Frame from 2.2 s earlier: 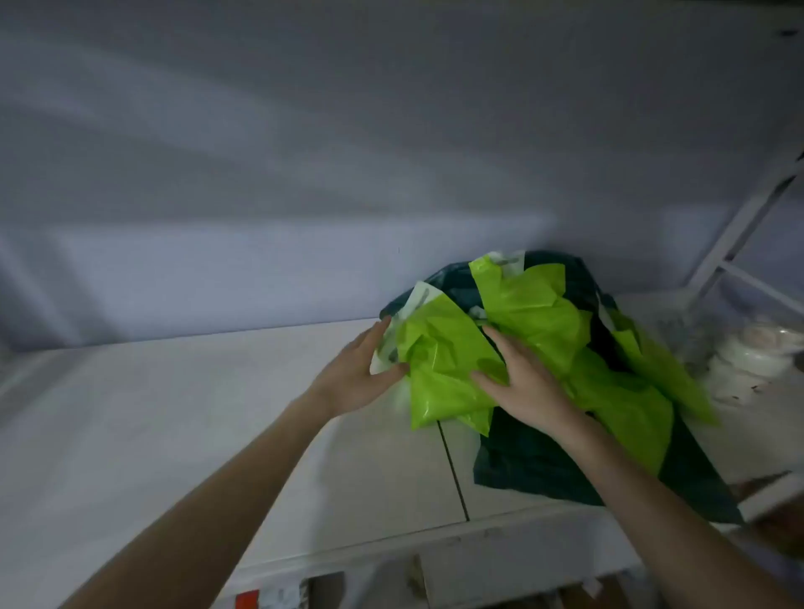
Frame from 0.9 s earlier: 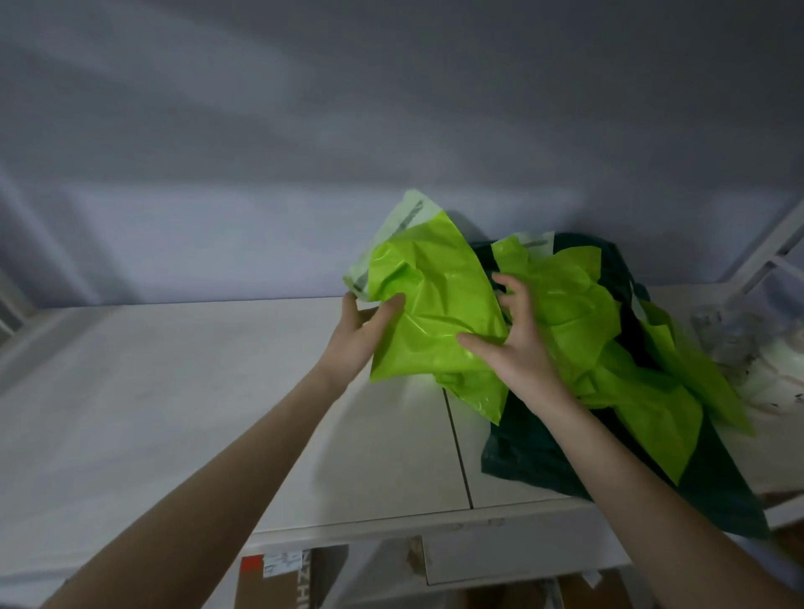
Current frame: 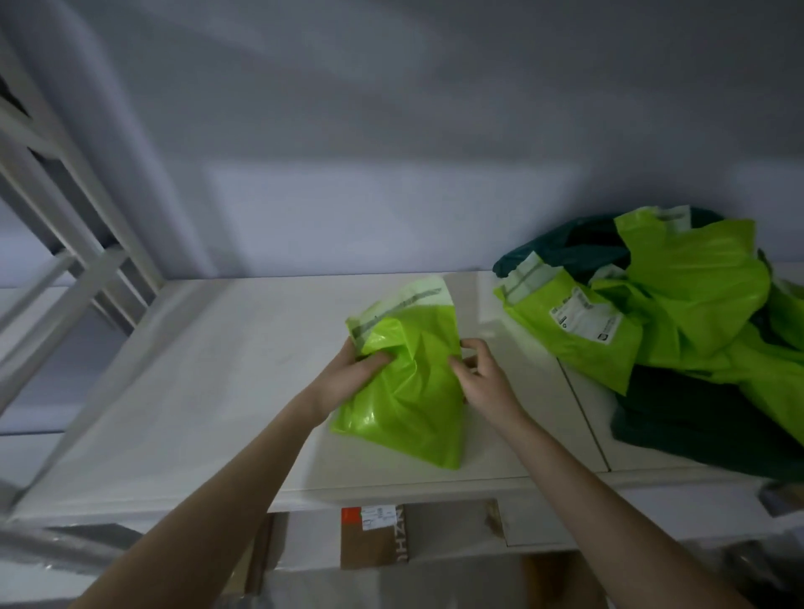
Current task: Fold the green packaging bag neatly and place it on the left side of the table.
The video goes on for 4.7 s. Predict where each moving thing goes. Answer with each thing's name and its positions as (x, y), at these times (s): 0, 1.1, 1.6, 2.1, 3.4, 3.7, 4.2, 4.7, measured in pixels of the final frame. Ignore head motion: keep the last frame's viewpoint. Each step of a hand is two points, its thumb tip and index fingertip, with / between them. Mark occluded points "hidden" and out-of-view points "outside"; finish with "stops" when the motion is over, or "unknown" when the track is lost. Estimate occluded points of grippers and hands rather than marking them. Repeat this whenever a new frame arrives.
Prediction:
plain lime green mailer bag: (404, 374) (400, 367) (408, 378) (407, 373) (401, 381) (397, 364) (396, 360) (398, 367)
left hand: (394, 355)/(386, 326) (328, 331)/(340, 337) (361, 337)/(372, 350) (355, 337)/(358, 331) (354, 340)/(356, 345) (344, 339)/(340, 333) (396, 372)/(392, 350) (384, 361)/(365, 335)
right hand: (448, 356)/(455, 344) (455, 347)/(448, 360) (457, 363)/(453, 373) (447, 333)/(449, 348) (374, 303)/(385, 293) (409, 299)/(418, 277) (403, 376)/(414, 351) (410, 366)/(432, 335)

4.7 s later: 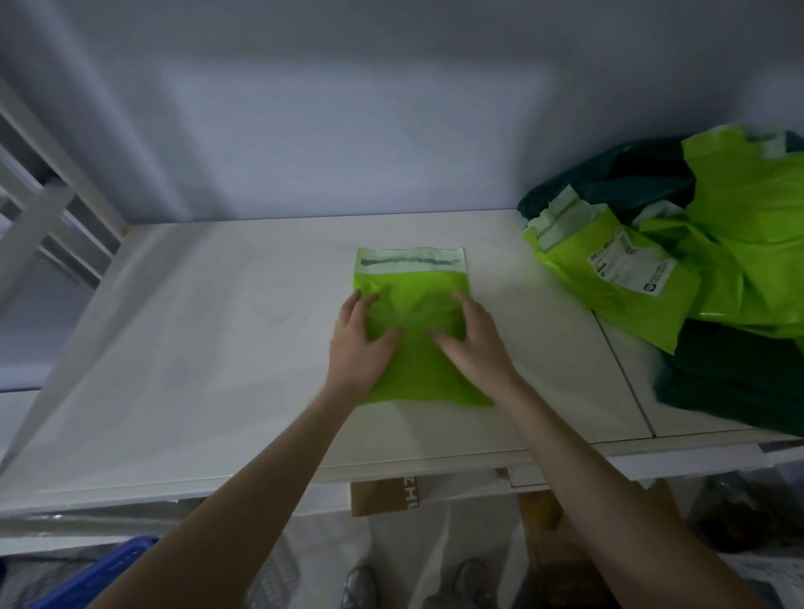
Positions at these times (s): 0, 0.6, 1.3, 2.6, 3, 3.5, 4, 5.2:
plain lime green mailer bag: (416, 326) (414, 327) (419, 331) (417, 323) (418, 335) (416, 343) (416, 326) (411, 327)
left hand: (400, 321)/(375, 290) (402, 296)/(395, 264) (369, 312)/(346, 300) (372, 302)/(374, 288) (374, 319)/(373, 286) (363, 308)/(347, 330) (365, 302)/(356, 317) (395, 322)/(388, 287)
right hand: (430, 327)/(453, 289) (427, 293)/(423, 264) (463, 317)/(481, 292) (472, 265)/(464, 290) (463, 314)/(462, 289) (449, 323)/(479, 319) (462, 314)/(478, 299) (410, 324)/(417, 289)

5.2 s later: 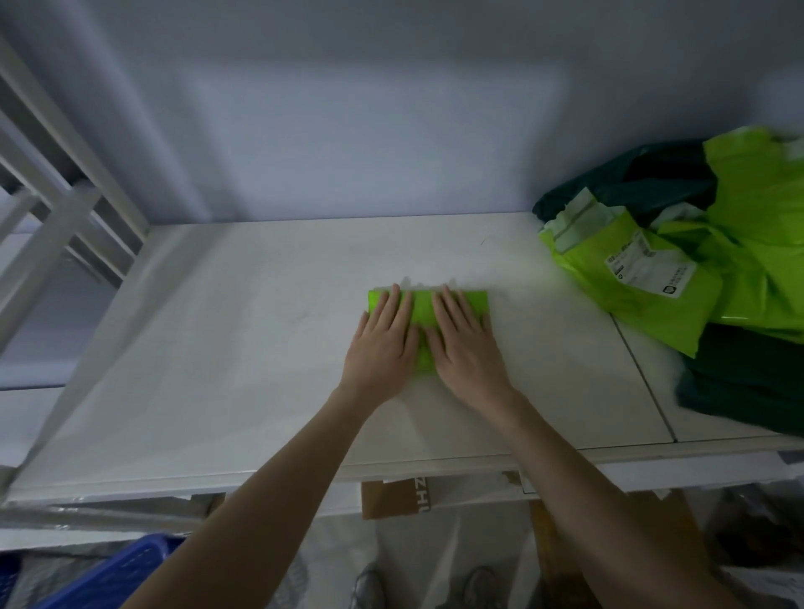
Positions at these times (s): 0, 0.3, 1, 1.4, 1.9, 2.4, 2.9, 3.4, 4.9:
plain lime green mailer bag: (427, 329) (430, 324) (443, 314) (446, 313) (446, 312) (444, 312) (442, 311) (441, 320) (203, 334)
left hand: (412, 324)/(404, 288) (421, 318)/(407, 289) (368, 359)/(383, 321) (386, 376)/(386, 347) (403, 366)/(410, 322) (415, 372)/(414, 331) (426, 366)/(415, 339) (425, 366)/(406, 342) (160, 332)/(132, 302)
right hand: (427, 326)/(434, 292) (430, 320)/(436, 288) (398, 354)/(396, 331) (395, 370)/(400, 341) (412, 365)/(419, 336) (432, 356)/(435, 339) (480, 365)/(488, 348) (498, 344)/(509, 339) (182, 355)/(206, 310)

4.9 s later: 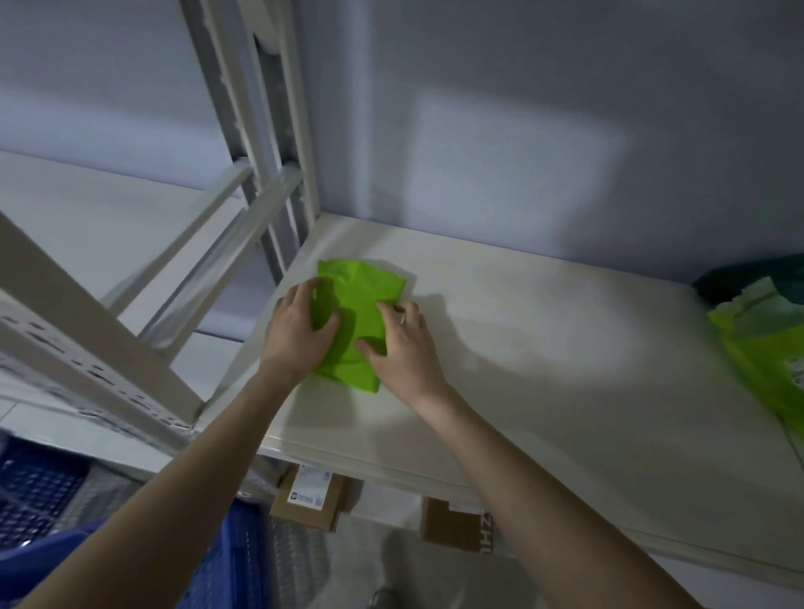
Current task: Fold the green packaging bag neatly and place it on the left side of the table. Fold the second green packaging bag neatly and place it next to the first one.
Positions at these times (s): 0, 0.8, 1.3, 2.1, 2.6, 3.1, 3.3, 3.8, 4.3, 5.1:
plain lime green mailer bag: (353, 321) (337, 327) stops
lime green mailer bag with white labels: (769, 352) (769, 352) (769, 352) outside (772, 347) (750, 315) (731, 306) (610, 391) (598, 402) (590, 396)
left hand: (337, 313)/(317, 279) (462, 302)/(454, 254) (742, 372)/(721, 317) (803, 395)/(771, 353) (796, 348)/(785, 314) (786, 306)/outside (756, 289)/(771, 261) (572, 344)/(574, 326) (594, 384)/(584, 358) (593, 350)/(587, 314)
right hand: (356, 340)/(379, 303) (501, 323)/(522, 279) outside outside outside outside/(766, 338) (791, 328)/(753, 335) (681, 388)/(705, 410) (642, 409)/(655, 384) (623, 351)/(624, 319)

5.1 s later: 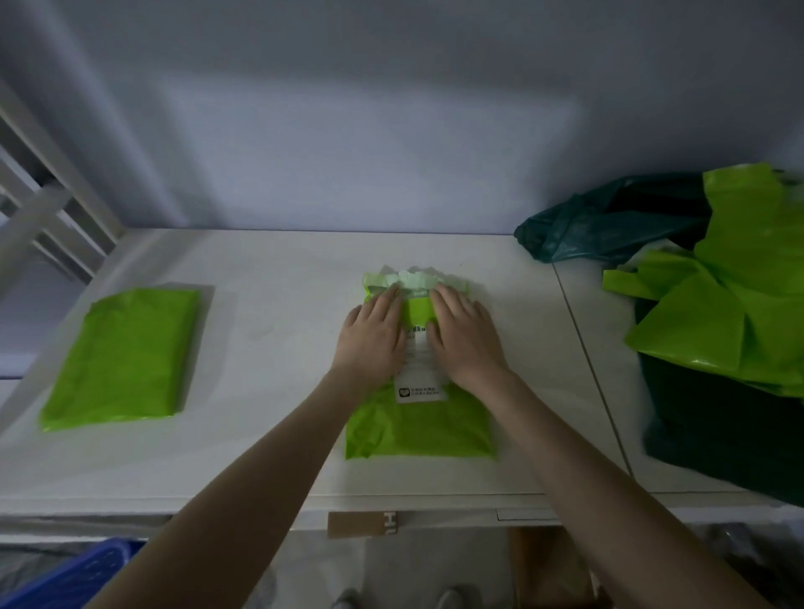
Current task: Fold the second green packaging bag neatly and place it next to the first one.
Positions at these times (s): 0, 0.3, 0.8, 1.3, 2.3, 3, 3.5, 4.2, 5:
lime green mailer bag with white labels: (418, 367) (418, 367) (414, 365) (418, 366) (420, 368) (419, 368) (420, 367) (412, 354) (422, 351)
left hand: (403, 322)/(398, 286) (402, 325)/(391, 290) (345, 290)/(334, 283) (394, 320)/(382, 284) (455, 326)/(453, 290) (461, 323)/(458, 289) (465, 325)/(466, 284) (415, 377)/(417, 357) (376, 334)/(364, 306)
right hand: (430, 317)/(434, 284) (432, 324)/(451, 290) (425, 313)/(444, 270) (455, 312)/(461, 285) (479, 292)/(463, 286) (468, 295)/(470, 298) (493, 304)/(482, 296) (418, 384)/(416, 361) (493, 357)/(496, 328)

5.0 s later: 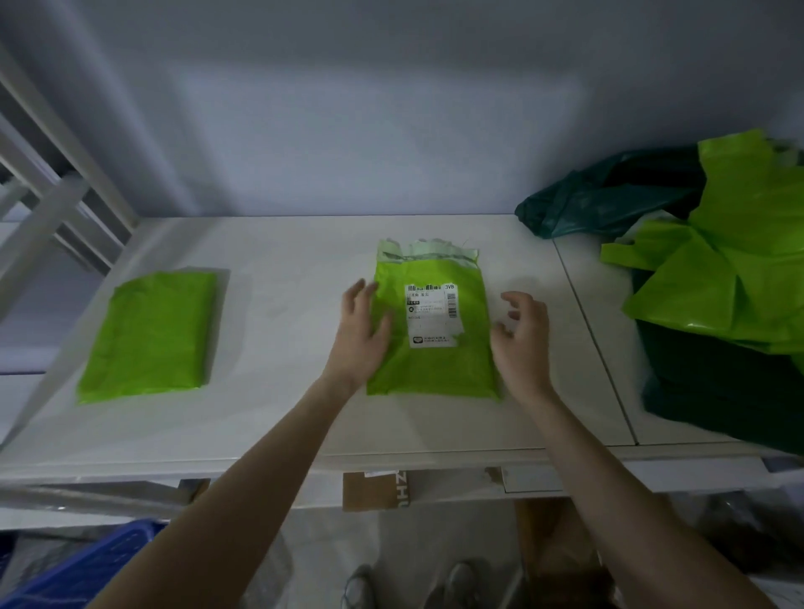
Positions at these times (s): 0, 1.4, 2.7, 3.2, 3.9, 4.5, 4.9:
left hand: (387, 308)/(374, 282) (405, 302)/(400, 291) (384, 305)/(371, 316) (379, 318)/(371, 283) (429, 320)/(428, 286) (438, 323)/(421, 284) (380, 317)/(369, 291)
right hand: (498, 326)/(500, 298) (470, 303)/(476, 288) (486, 324)/(498, 339) (489, 332)/(503, 310) (447, 309)/(445, 284) (440, 316)/(436, 291) (458, 324)/(451, 295)

